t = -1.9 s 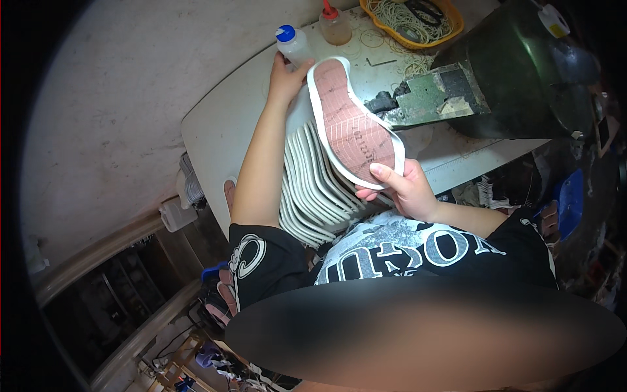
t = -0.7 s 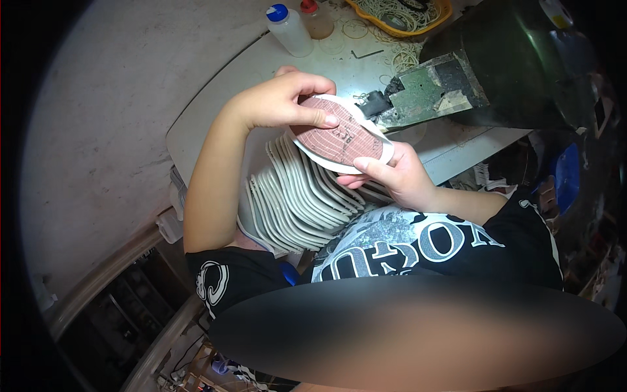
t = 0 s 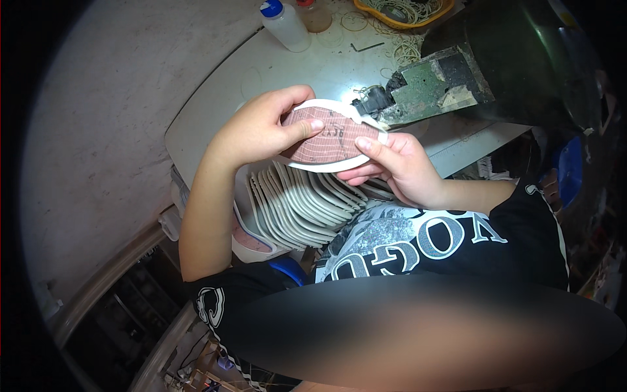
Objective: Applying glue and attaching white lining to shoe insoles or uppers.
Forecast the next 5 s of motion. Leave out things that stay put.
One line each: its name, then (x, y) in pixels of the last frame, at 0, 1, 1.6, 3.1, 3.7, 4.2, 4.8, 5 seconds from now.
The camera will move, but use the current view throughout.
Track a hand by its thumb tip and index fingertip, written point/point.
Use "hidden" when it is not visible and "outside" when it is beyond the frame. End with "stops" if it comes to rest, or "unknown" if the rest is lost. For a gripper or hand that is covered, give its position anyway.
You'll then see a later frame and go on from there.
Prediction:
pink insole with white edging: (325, 137) (355, 186) (366, 165) (345, 127) (334, 141) (320, 167) (359, 188) (379, 177)
left hand: (323, 126)/(311, 120) (347, 136)/(340, 155) (350, 139)/(338, 147) (337, 124)/(320, 94) (344, 132)/(324, 118) (345, 136)/(326, 138) (352, 127)/(341, 151) (351, 120)/(336, 152)
right hand: (362, 141)/(342, 152) (364, 130)/(354, 137) (368, 141)/(364, 137) (373, 136)/(351, 151) (375, 138)/(354, 152) (376, 131)/(358, 149) (365, 128)/(353, 138) (382, 165)/(369, 163)

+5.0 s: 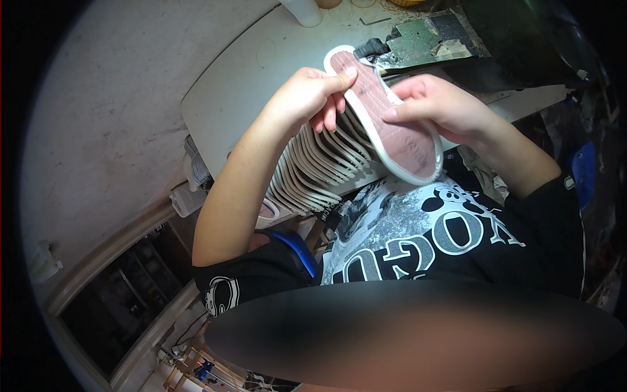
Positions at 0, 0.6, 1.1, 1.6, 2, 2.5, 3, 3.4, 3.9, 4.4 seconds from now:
pink insole with white edging: (382, 116) (357, 89) (284, 150) (306, 147) (312, 157) stops
pink insole with white edging: (266, 210) (266, 210) (266, 210) (249, 178) (242, 180) (331, 114) (348, 100) (330, 87) (342, 85) (336, 78)
left hand: (358, 73)/(342, 105) (323, 40)/(315, 70) (249, 128)/(285, 131) (236, 172)/(225, 181) (241, 175)/(235, 169) (333, 123)/(328, 106) (354, 88)/(344, 72) (335, 77)/(316, 66) (319, 48)/(317, 54) (316, 37)/(316, 46)
right hand: (389, 114)/(377, 117) (372, 96)/(364, 104) (339, 193)/(334, 178) (346, 153)/(321, 126) (352, 157)/(344, 148) (356, 113)/(345, 121) (372, 112)/(370, 122) (367, 118)/(361, 120) (380, 115)/(372, 121) (364, 113)/(351, 124)

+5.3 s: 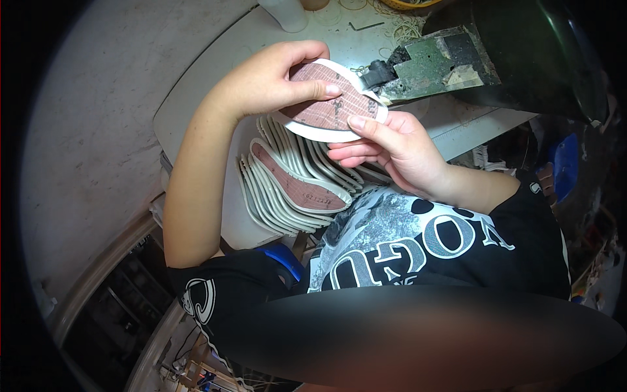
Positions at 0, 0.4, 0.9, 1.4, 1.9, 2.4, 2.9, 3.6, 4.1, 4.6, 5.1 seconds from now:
pink insole with white edging: (321, 100) (321, 114) (323, 146) (354, 134) (350, 113) (351, 111) (353, 96) (346, 117) (334, 130) (339, 175) (381, 175)
left hand: (338, 97)/(319, 81) (339, 100)/(312, 94) (343, 108)/(321, 120) (340, 90)/(333, 124) (331, 88)/(313, 114) (318, 65)/(300, 95) (345, 86)/(337, 34) (361, 113)/(325, 99) (357, 116)/(324, 119) (362, 117)/(341, 138) (372, 110)/(350, 154)
right hand: (358, 120)/(337, 129) (364, 115)/(342, 131) (374, 107)/(356, 121) (359, 136)/(351, 132) (374, 156)/(364, 150) (379, 158)/(369, 161) (370, 130)/(362, 144) (388, 135)/(358, 141) (387, 120)/(359, 132) (386, 114)/(368, 138) (388, 121)/(370, 137)

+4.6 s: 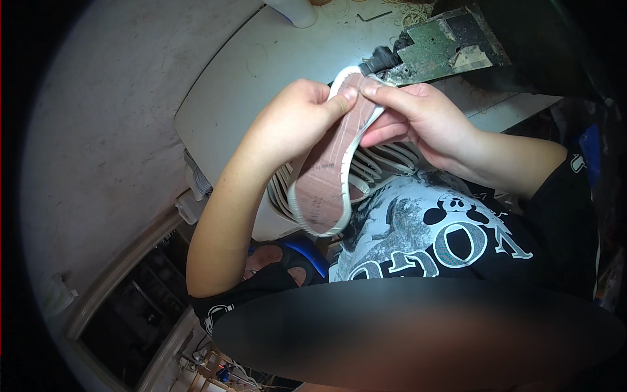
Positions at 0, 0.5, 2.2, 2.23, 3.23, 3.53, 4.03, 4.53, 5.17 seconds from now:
pink insole with white edging: (333, 152) (374, 149) (323, 228) (323, 232) (369, 191) (349, 208) (312, 147) (324, 150) (304, 177)
stack of white-edged insoles: (282, 194) (282, 194) (282, 194) (282, 194) (282, 194) (282, 194) (288, 168) (288, 167) (282, 176)
left hand: (352, 95)/(338, 119) (359, 86)/(343, 132) (231, 201)/(320, 199) (233, 208)/(320, 206) (368, 214)/(360, 197) (288, 229)/(292, 204) (297, 175)/(267, 182) (306, 164)/(272, 160) (295, 180)/(264, 173)
right hand: (369, 88)/(358, 113) (371, 93)/(360, 112) (362, 147)/(421, 177) (379, 168)/(428, 190) (384, 197)/(372, 183) (389, 209)/(383, 203) (335, 165)/(318, 132) (352, 175)/(334, 148) (323, 193)/(323, 176)

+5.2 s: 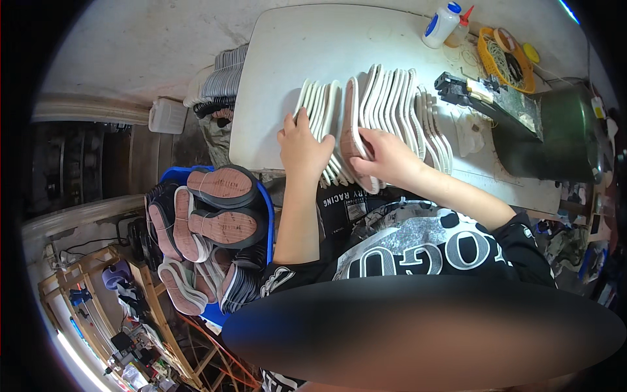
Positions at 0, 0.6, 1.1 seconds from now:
stack of white-edged insoles: (321, 125) (334, 126) (322, 126)
left hand: (325, 140)/(302, 112) (356, 127)/(302, 110) (393, 121)/(367, 86)
right hand: (360, 162)/(367, 150) (427, 144)/(441, 123) (423, 136)/(426, 114)

